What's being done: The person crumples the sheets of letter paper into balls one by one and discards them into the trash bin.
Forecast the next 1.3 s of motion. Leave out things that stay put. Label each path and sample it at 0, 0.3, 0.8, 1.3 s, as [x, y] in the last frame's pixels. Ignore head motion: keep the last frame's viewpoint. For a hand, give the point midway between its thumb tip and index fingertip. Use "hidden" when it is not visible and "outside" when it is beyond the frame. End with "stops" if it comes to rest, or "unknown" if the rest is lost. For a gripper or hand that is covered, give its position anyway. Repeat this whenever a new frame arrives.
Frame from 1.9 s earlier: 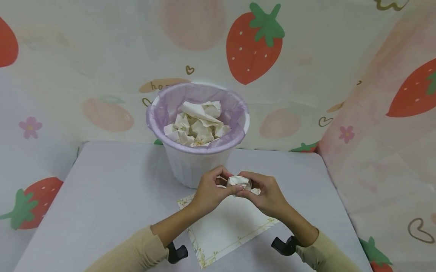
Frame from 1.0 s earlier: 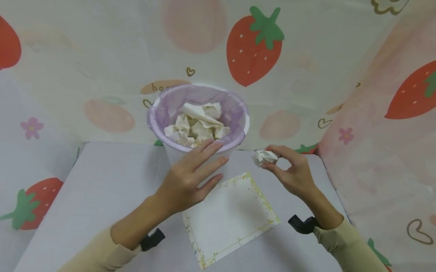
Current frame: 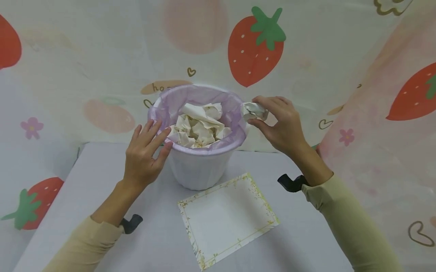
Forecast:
crumpled letter paper ball: [254, 112] [236, 104] [206, 104] [176, 124]
right hand: [245, 113] [229, 107] [199, 107] unknown

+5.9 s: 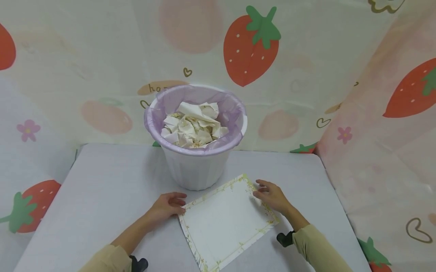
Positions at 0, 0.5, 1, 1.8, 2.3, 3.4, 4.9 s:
floral-bordered letter paper: [228, 221] [228, 218] [230, 212] [234, 204] [237, 202] [235, 201] [244, 201]
left hand: [186, 199] [190, 196] [190, 189] [195, 191] [208, 185] [203, 185] [207, 189]
right hand: [250, 183] [250, 179] [258, 169] [262, 171] [264, 168] [271, 178] [268, 188]

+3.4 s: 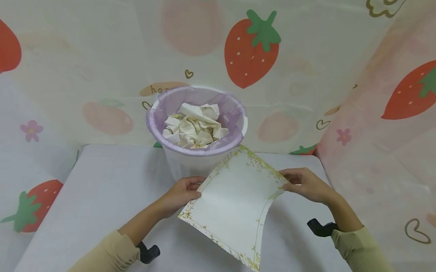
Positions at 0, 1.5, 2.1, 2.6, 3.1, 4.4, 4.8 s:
floral-bordered letter paper: [235, 202] [244, 201] [243, 197] [239, 196] [238, 196] [240, 192] [240, 193]
left hand: [204, 185] [208, 189] [210, 187] [208, 186] [210, 185] stops
right hand: [271, 178] [268, 189] [251, 187] [249, 187] [250, 190] [253, 180] [250, 182]

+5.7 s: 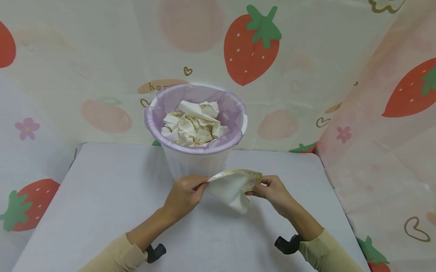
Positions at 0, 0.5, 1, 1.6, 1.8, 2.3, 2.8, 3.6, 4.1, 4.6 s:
floral-bordered letter paper: [234, 189] [232, 194] [231, 196] [233, 193] [234, 191] [235, 189] [236, 185] [246, 187] [242, 187] [229, 193]
left hand: [207, 178] [204, 177] [205, 179] [210, 183] [211, 184] [214, 186] [219, 186] [233, 197] [231, 197] [224, 190]
right hand: [243, 181] [242, 191] [237, 193] [238, 187] [238, 185] [240, 184] [239, 184] [237, 184] [234, 182] [227, 188]

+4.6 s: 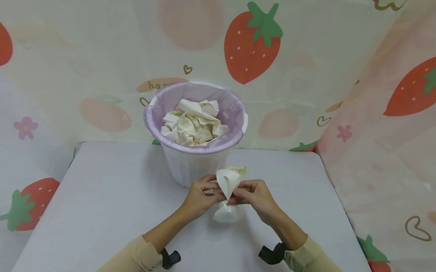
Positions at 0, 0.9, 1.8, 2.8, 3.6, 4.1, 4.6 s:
floral-bordered letter paper: [229, 193] [228, 198] [228, 206] [223, 203] [226, 203] [228, 202] [229, 198]
left hand: [224, 189] [221, 189] [223, 192] [216, 190] [216, 177] [215, 174] [225, 187]
right hand: [227, 187] [228, 190] [229, 202] [223, 199] [226, 190] [230, 188] [230, 182]

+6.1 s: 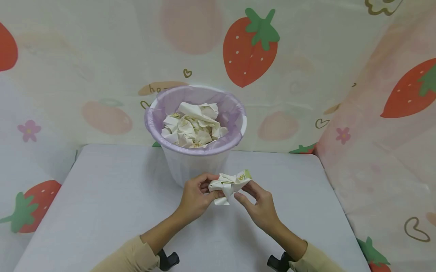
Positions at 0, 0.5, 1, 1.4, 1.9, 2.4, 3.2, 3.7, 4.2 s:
floral-bordered letter paper: [229, 186] [229, 188] [226, 190] [230, 191] [233, 200] [232, 207] [227, 201] [224, 193] [225, 196]
left hand: [220, 183] [221, 185] [222, 189] [222, 189] [224, 193] [227, 193] [226, 191] [225, 186] [223, 186]
right hand: [234, 181] [226, 186] [223, 186] [226, 185] [226, 197] [223, 208] [224, 194] [224, 188] [221, 194]

